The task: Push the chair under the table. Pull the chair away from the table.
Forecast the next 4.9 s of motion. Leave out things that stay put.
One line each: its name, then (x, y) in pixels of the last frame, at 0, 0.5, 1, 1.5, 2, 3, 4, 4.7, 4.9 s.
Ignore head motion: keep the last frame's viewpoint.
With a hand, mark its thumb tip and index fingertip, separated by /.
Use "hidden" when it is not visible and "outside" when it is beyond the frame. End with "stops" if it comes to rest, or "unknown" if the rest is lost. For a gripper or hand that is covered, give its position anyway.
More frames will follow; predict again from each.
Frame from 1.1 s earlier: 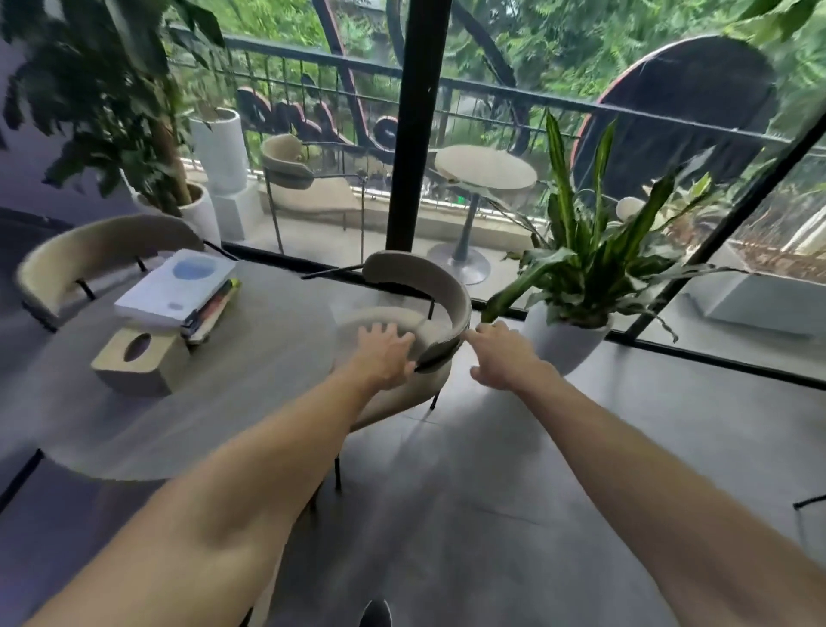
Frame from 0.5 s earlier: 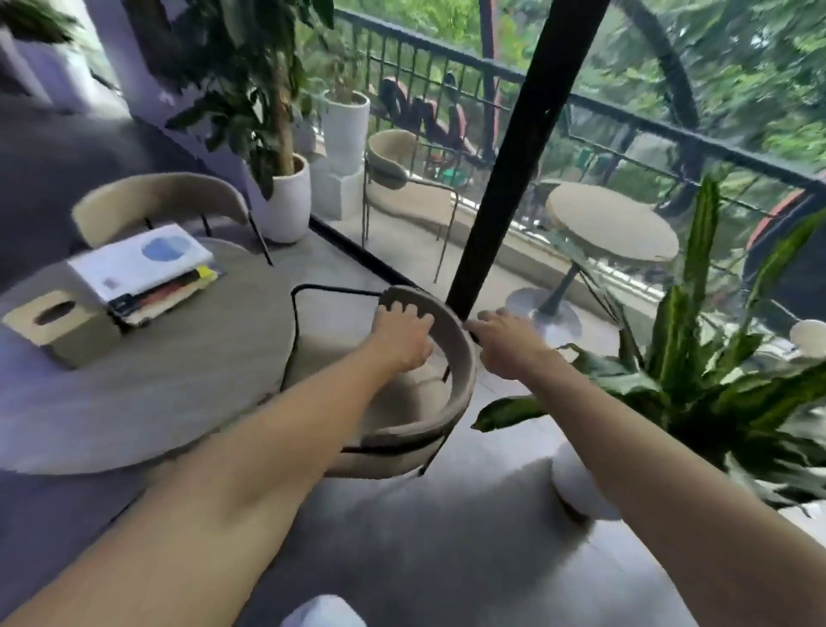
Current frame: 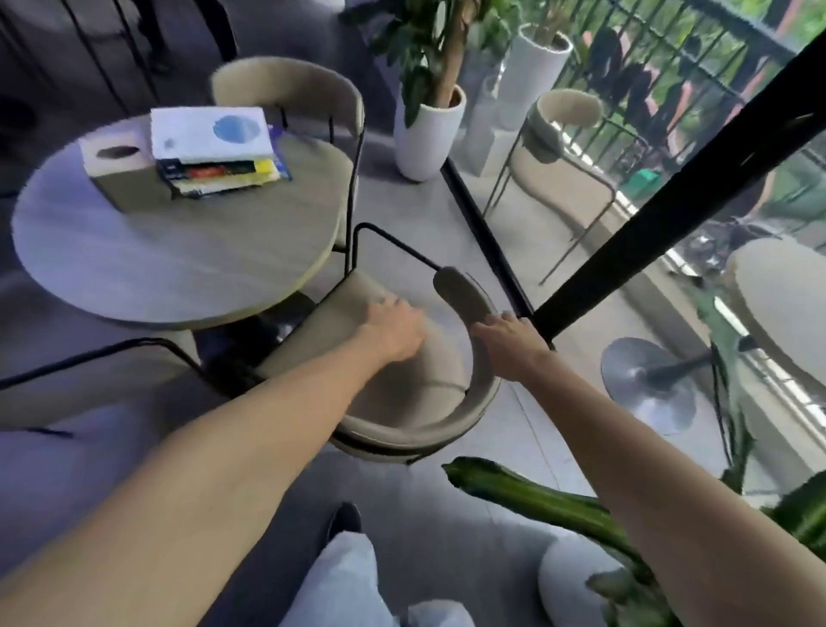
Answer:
beige padded chair with black metal frame: (387, 368) (387, 368) (390, 362) (397, 375) (399, 376) (398, 375) (405, 320) stops
left hand: (421, 331)/(412, 313) (471, 414)/(446, 401) (449, 445)/(444, 420) (461, 455)/(461, 437) (461, 459)/(464, 440) (481, 468)/(464, 444) (432, 209)/(417, 207) (405, 103)/(393, 112) (363, 72)/(352, 81)
right hand: (492, 360)/(473, 329) (515, 373)/(487, 365) (495, 373)/(479, 377) (506, 389)/(498, 393) (508, 389)/(500, 397) (516, 396)/(505, 401) (465, 204)/(439, 200) (431, 92)/(409, 93) (391, 60)/(368, 62)

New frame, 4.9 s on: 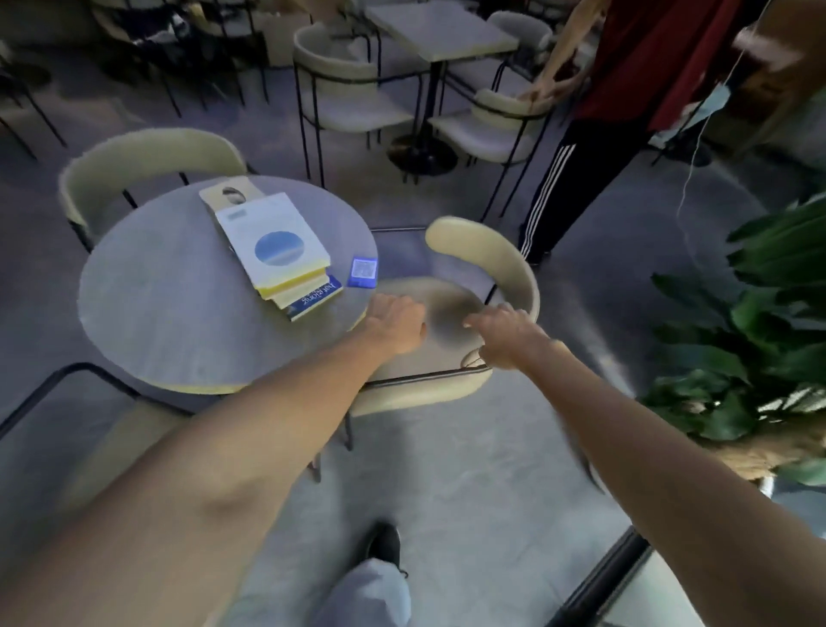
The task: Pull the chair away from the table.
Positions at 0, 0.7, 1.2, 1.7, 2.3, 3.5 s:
left hand: (421, 321)/(412, 316) (431, 263)/(415, 266) (443, 259)/(428, 268) (510, 265)/(502, 278) (541, 292)/(523, 292) (550, 291)/(538, 288)
right hand: (486, 347)/(468, 321) (477, 238)/(458, 238) (462, 241)/(442, 247) (508, 250)/(494, 262) (521, 248)/(518, 263) (532, 249)/(531, 262)

